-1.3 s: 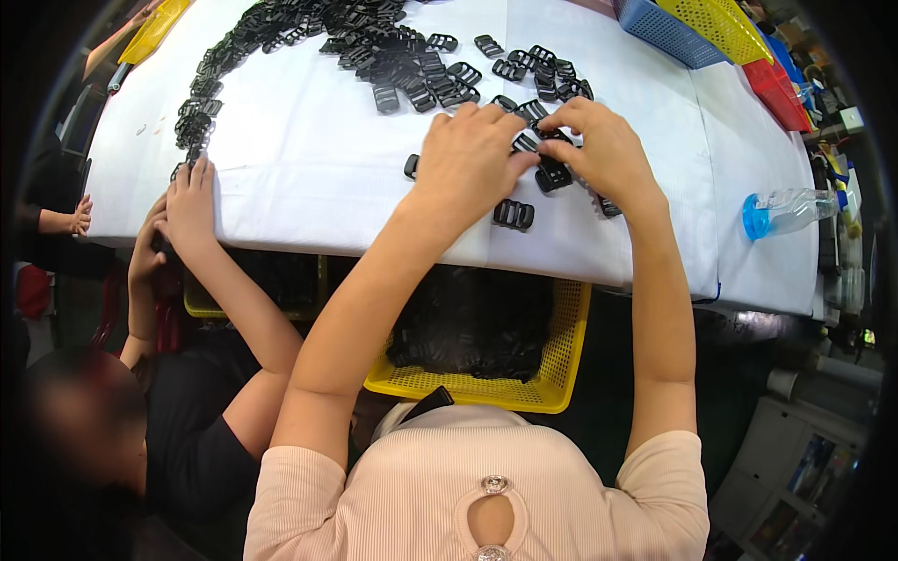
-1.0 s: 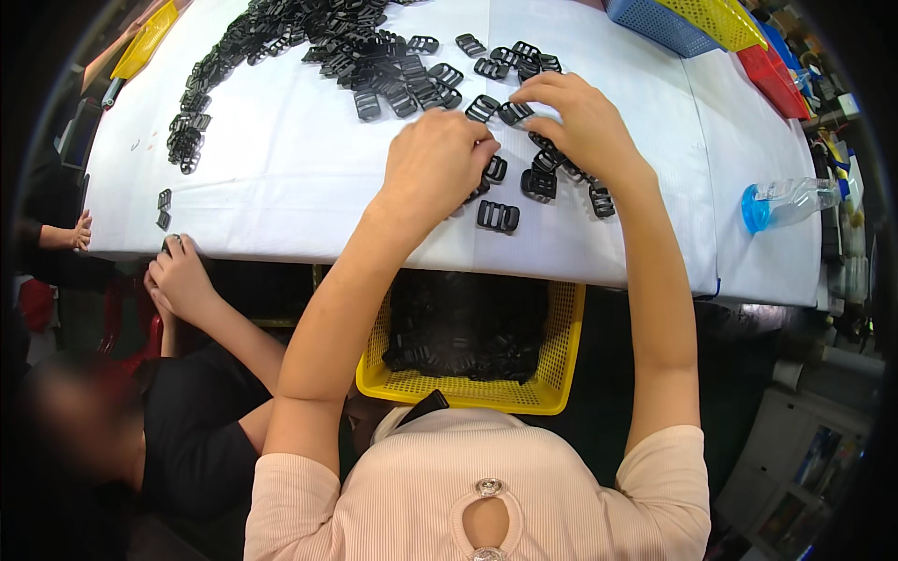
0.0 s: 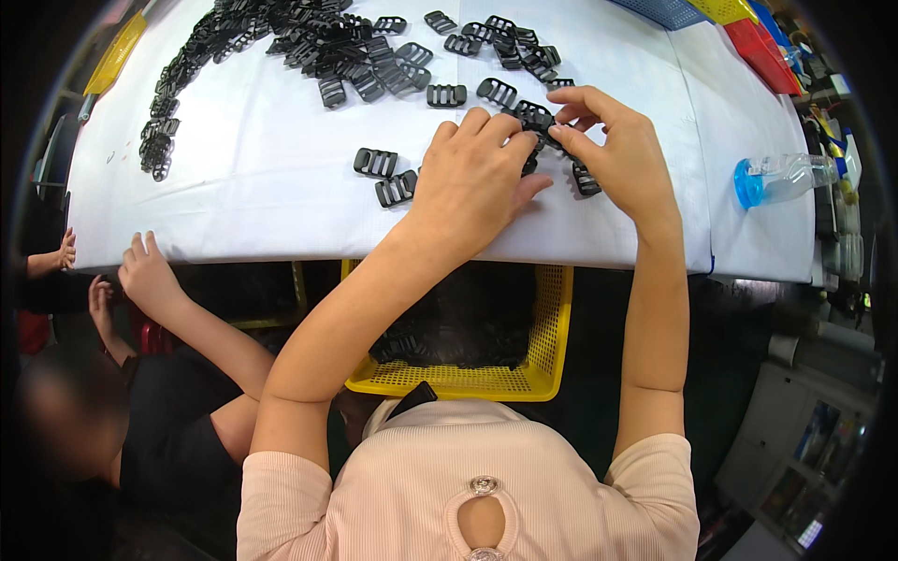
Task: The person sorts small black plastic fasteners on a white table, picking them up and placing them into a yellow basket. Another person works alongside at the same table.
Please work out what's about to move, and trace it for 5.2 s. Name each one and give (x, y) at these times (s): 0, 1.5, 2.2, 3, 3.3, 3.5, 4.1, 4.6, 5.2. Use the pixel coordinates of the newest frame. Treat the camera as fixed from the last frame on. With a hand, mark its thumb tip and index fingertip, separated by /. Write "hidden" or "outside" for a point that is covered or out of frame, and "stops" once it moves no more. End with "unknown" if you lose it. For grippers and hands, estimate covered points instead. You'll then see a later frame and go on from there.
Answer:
black plastic buckle: (585, 178) (579, 149) (561, 142) (561, 142) (608, 158) (605, 173) (605, 173) hidden hidden
bunch of black plastic buckles: (491, 140) (491, 140) (491, 140) (491, 140) (491, 140) (491, 140) (491, 140) (475, 153) hidden
left hand: (529, 175)/(528, 144) (535, 145)/(536, 122) (474, 154)/(487, 138) (520, 175)/(523, 162) (465, 125)/(468, 116) (369, 117)/(379, 102) (343, 167)/(343, 133) (465, 134)/(465, 89) (452, 44)/(448, 24)
right hand: (557, 129)/(555, 98) (571, 158)/(571, 136) (529, 144)/(526, 118) (592, 180)/(601, 157) (615, 167)/(612, 144) (602, 156)/(596, 134) (609, 133)/(610, 111) (479, 139)/(486, 97) (544, 84)/(547, 54)

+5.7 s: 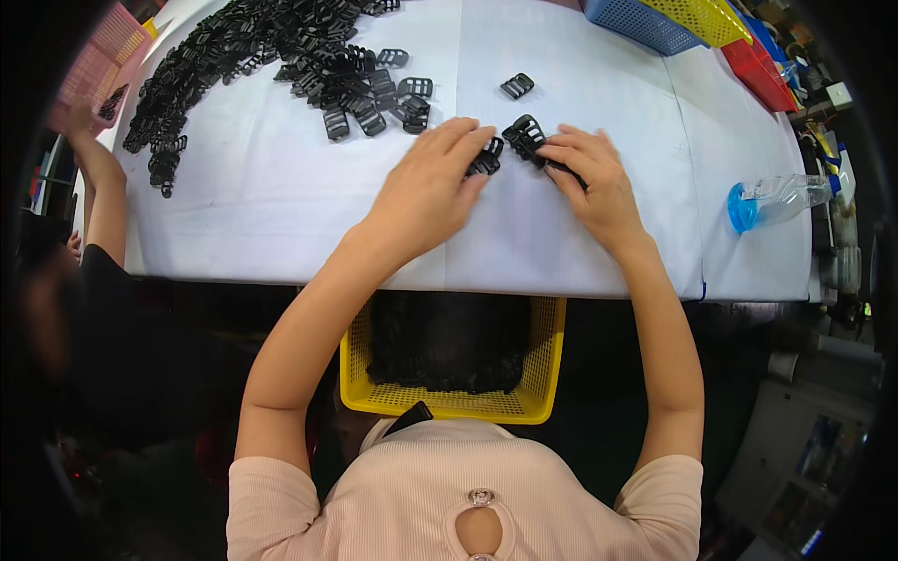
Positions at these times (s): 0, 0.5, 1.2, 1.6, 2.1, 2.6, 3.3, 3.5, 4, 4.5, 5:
bunch of black plastic buckles: (512, 147) (477, 154) (482, 162) (520, 178) (527, 171) (526, 172) (535, 171) (534, 174) (543, 178) (535, 193) (515, 184)
black plastic buckle: hidden hidden hidden hidden hidden hidden (579, 175) (586, 181) (586, 175) (581, 187) (601, 166)
left hand: (474, 173)/(486, 130) (464, 186)/(456, 156) (451, 150)/(458, 125) (472, 203)/(483, 167) (499, 162)/(513, 128) (523, 155)/(521, 136) (554, 197)/(553, 170) (546, 185)/(547, 165) (561, 162)/(567, 143) (568, 139)/(551, 134) (527, 120)/(530, 104)
right hand: (552, 174)/(543, 149) (493, 151)/(485, 130) (525, 163)/(506, 147) (527, 198)/(515, 180) (540, 148)/(533, 126) (533, 141)/(531, 124) (574, 180)/(559, 146) (602, 202)/(596, 163) (585, 199)/(594, 162) (584, 203)/(589, 177) (580, 161)/(588, 134)

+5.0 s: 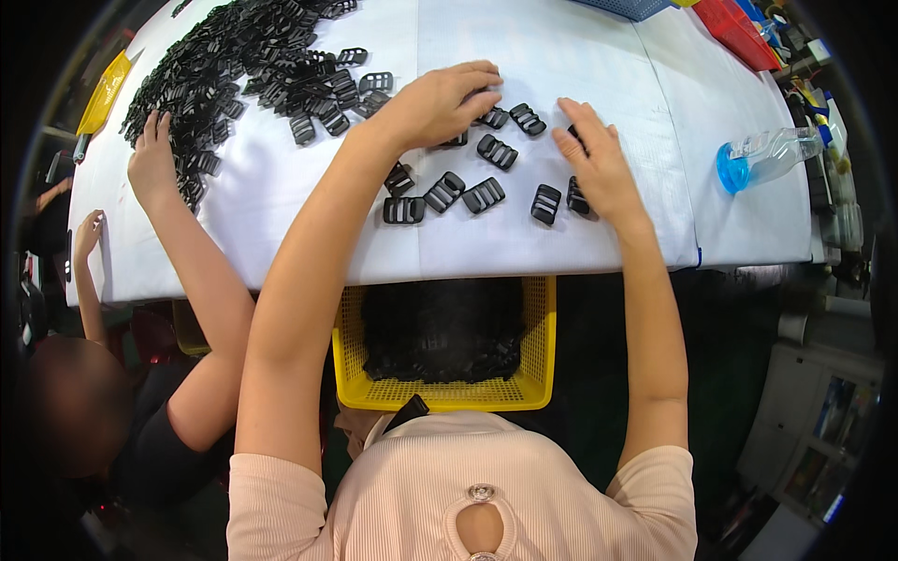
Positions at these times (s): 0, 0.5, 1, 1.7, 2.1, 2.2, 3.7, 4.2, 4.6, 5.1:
bunch of black plastic buckles: (488, 165) (441, 254) hidden hidden hidden hidden hidden hidden hidden hidden
bunch of black plastic buckles: hidden (326, 106) (347, 84) (440, 132) (443, 130) (443, 130) (451, 126) (453, 125) (460, 168) (460, 168)
black plastic buckle: hidden hidden hidden (430, 167) (445, 202) (459, 225) (463, 241) stops
left hand: (493, 99)/(496, 83) (415, 206)/(433, 200) (293, 64)/(273, 68) (374, 141)/(373, 122) (398, 215)/(398, 181) (406, 206)/(408, 170) (431, 136)/(417, 116) (428, 137)/(423, 110) (361, 156)/(358, 140) (385, 146)/(391, 124)
right hand: (554, 134)/(561, 106) (450, 222)/(435, 200) (395, 66)/(395, 48) (490, 127)/(485, 104) (457, 224)/(450, 196) (464, 240)/(458, 212) (460, 159)/(467, 145) (457, 127)/(455, 107) (452, 122)/(447, 96) (502, 165)/(494, 140)

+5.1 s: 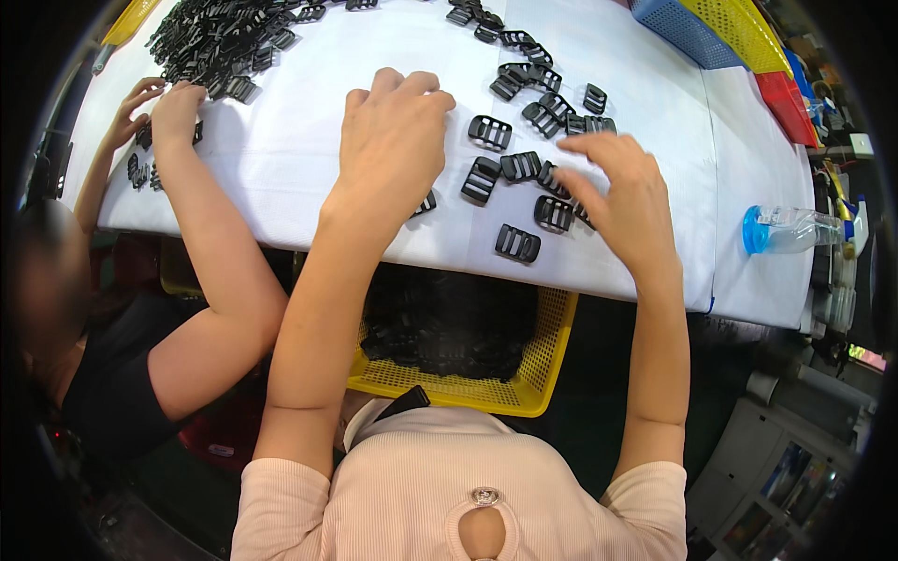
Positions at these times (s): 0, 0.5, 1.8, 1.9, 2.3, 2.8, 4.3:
bunch of black plastic buckles: (522, 161) (522, 161) (522, 161) (522, 161) (522, 161) (522, 161) (488, 292)
black plastic buckle: hidden (550, 80) (554, 90) (546, 102) (548, 103) (548, 103) hidden
black plastic buckle: hidden hidden (578, 138) (578, 138) (577, 143) (595, 164) hidden
left hand: (448, 120)/(459, 99) (472, 130)/(484, 114) (462, 118)/(468, 81) (478, 110)/(484, 77) (499, 92)/(505, 71) (508, 84)/(518, 67) (469, 293)/(490, 249)
right hand: (565, 175)/(565, 148) (547, 131)/(537, 116) (553, 104)/(552, 86) (551, 103)/(548, 88) (592, 142)/(572, 123) (610, 159)/(617, 149) (501, 318)/(505, 264)

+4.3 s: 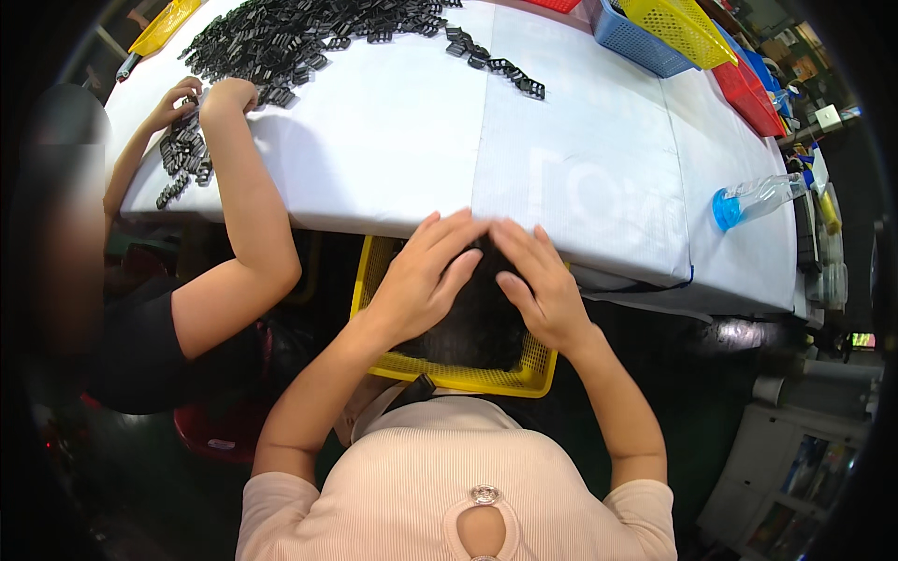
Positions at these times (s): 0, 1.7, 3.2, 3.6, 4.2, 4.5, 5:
yellow plastic basket: (455, 318) outside (716, 294) (575, 362) (450, 317) (439, 324) (392, 280)
left hand: (468, 257)/(483, 220) (476, 137)/(480, 130) (530, 240)/(550, 225) (494, 361)/(507, 315) (339, 281)/(352, 276) (203, 166)/(233, 143) (135, 228)/(152, 191)
right hand: (497, 280)/(497, 234) outside (802, 388)/(791, 351) (650, 401)/(648, 368) (556, 240)/(579, 239) outside outside

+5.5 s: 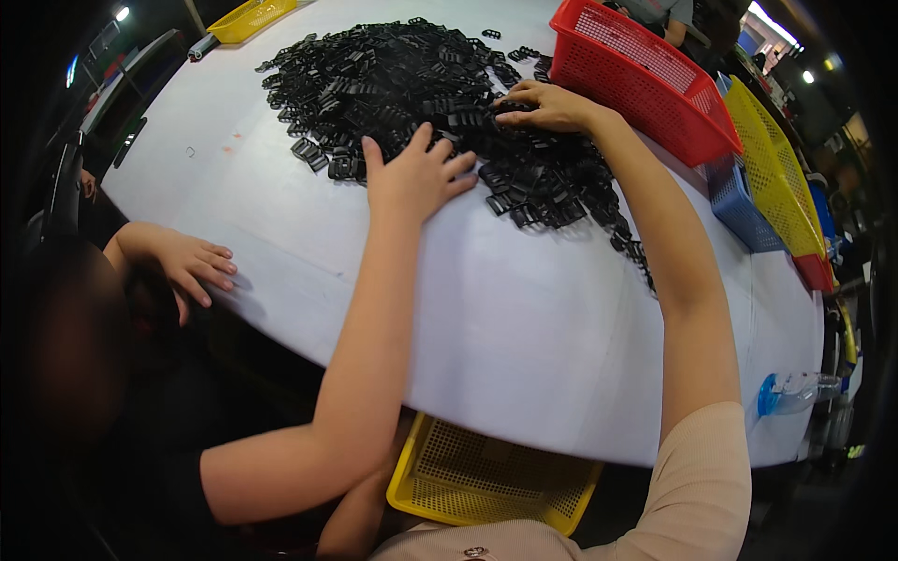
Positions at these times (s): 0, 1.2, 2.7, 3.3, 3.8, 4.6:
left hand: (355, 141)/(421, 117) (550, 449)/(563, 430) (575, 402)/(589, 380) (595, 358)/(609, 343) (602, 345)/(611, 327) (575, 320)/(592, 306)
right hand: (504, 127)/(506, 104) (598, 382)/(608, 355) (644, 405)/(645, 384) (645, 365)/(654, 346) (629, 380)/(634, 361) (619, 341)/(614, 327)

